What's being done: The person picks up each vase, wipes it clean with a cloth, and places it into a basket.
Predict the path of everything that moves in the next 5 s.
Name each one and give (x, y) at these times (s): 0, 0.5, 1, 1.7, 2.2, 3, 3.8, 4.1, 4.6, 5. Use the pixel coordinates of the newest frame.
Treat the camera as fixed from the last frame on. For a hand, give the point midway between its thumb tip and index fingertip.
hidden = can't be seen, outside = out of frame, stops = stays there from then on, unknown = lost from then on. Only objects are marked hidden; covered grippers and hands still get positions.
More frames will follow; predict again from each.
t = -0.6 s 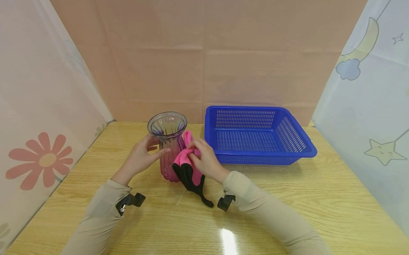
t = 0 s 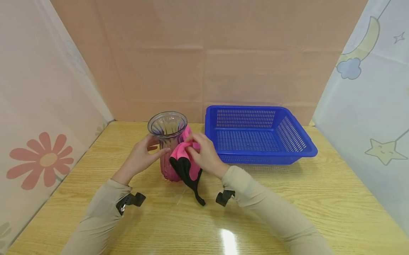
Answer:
pink and black cloth: (187, 161) (185, 155) (188, 149) (187, 150) (186, 156) (188, 165) (187, 164) (186, 160) (186, 154) (188, 148)
right hand: (187, 146) (188, 138) (191, 133) (190, 136) (187, 141) (189, 150) (188, 148) (187, 145) (189, 138) (192, 134)

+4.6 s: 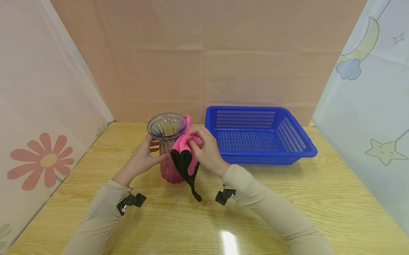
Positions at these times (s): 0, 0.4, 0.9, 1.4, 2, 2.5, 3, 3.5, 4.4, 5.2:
pink and black cloth: (186, 154) (188, 149) (186, 154) (186, 161) (189, 166) (191, 169) (188, 165) (185, 157) (187, 149) (186, 158)
right hand: (189, 139) (191, 134) (188, 139) (186, 146) (190, 152) (191, 155) (188, 150) (188, 141) (191, 135) (187, 143)

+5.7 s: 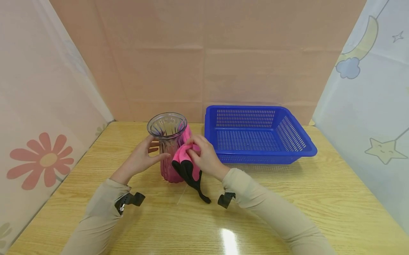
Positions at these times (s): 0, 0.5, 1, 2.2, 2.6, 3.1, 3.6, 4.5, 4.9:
pink and black cloth: (188, 164) (189, 166) (187, 163) (186, 155) (186, 161) (189, 167) (189, 167) (186, 156) (188, 151)
right hand: (188, 149) (189, 152) (188, 148) (187, 140) (187, 146) (189, 152) (189, 153) (188, 140) (191, 135)

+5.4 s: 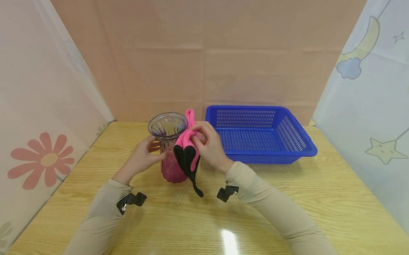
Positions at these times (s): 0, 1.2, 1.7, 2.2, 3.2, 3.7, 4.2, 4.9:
pink and black cloth: (188, 149) (189, 166) (190, 167) (187, 161) (187, 154) (186, 159) (187, 164) (191, 168)
right hand: (191, 134) (191, 153) (191, 152) (188, 145) (189, 138) (187, 144) (188, 149) (191, 156)

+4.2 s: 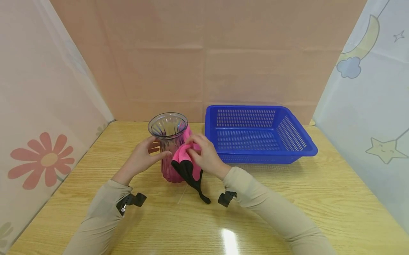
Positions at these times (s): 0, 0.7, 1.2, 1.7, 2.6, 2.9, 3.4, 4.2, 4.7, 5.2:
pink and black cloth: (187, 164) (191, 168) (192, 169) (190, 166) (186, 157) (187, 154) (190, 146) (188, 153) (188, 160) (189, 165)
right hand: (188, 148) (191, 156) (192, 158) (191, 152) (188, 141) (190, 137) (195, 131) (189, 138) (189, 145) (191, 151)

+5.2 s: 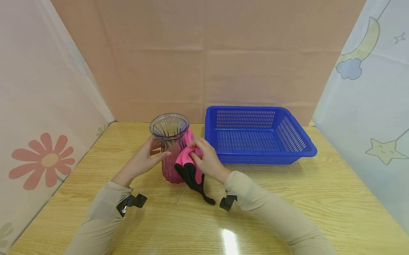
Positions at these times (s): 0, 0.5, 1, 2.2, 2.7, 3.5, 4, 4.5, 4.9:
pink and black cloth: (189, 166) (191, 168) (189, 165) (188, 153) (187, 159) (189, 166) (192, 169) stops
right hand: (191, 151) (192, 155) (191, 150) (191, 138) (188, 144) (191, 152) (192, 156) stops

